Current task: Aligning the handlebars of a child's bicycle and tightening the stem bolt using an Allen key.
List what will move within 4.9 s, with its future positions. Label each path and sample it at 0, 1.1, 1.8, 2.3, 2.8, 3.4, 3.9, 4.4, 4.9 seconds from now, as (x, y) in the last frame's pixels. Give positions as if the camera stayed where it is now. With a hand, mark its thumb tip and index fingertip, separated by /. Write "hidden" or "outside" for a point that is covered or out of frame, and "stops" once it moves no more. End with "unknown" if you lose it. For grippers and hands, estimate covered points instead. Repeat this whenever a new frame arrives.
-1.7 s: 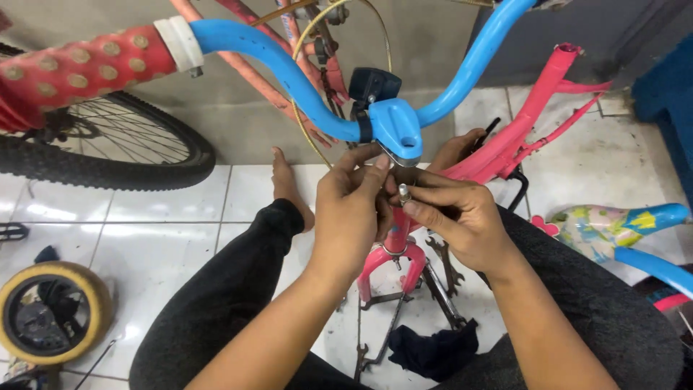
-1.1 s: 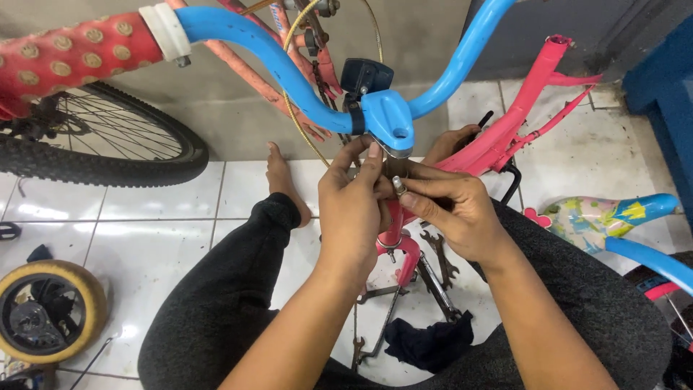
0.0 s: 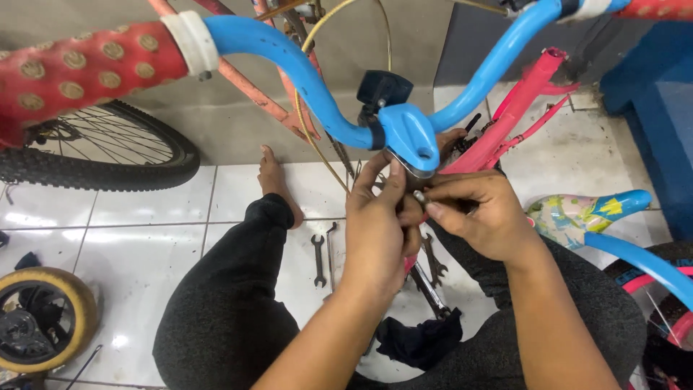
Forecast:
silver metal bolt: (420, 197) (459, 114) (457, 116) (458, 115) (461, 114) stops
left hand: (390, 161)/(396, 154) (390, 173)/(403, 159) (386, 168)/(403, 165) (384, 166)/(409, 164) (387, 165)/(412, 161) (394, 165)/(403, 153) (390, 165)/(397, 158) (392, 160)/(399, 155) (384, 155)/(407, 157)
right hand: (434, 207)/(425, 203) (425, 132)/(442, 151) (421, 131)/(439, 151) (425, 130)/(441, 152) (428, 125)/(441, 148) (429, 127)/(442, 150) (424, 120)/(447, 151) (426, 120)/(447, 152) (427, 118)/(453, 152)

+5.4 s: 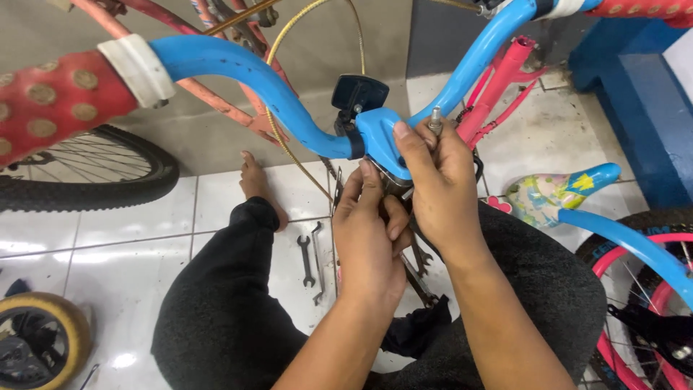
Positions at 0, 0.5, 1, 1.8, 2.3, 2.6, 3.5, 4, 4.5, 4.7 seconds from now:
left hand: (356, 160)/(379, 159) (360, 168)/(374, 161) (363, 171)/(369, 162) (367, 170)/(376, 162) (361, 170)/(371, 159) (360, 167)/(382, 163) (363, 166)/(364, 158) (378, 173)/(386, 160) (360, 168)/(374, 163) (369, 170)/(368, 161)
right hand: (397, 120)/(423, 155) (396, 122)/(420, 155) (397, 125)/(419, 158) (400, 126)/(421, 155) (394, 128)/(418, 156) (399, 126)/(420, 157) (395, 124)/(417, 154) (410, 130)/(419, 152) (400, 122)/(419, 151) (398, 124)/(417, 157)

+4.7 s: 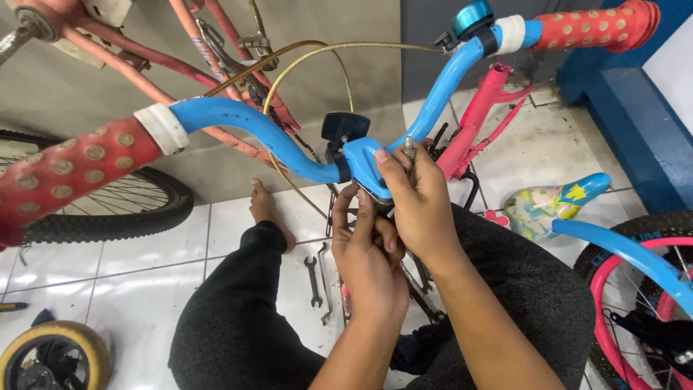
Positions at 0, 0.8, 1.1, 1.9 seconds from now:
right hand: (378, 151)/(397, 179) (381, 154)/(400, 180) (377, 156)/(397, 181) (389, 160)/(394, 175)

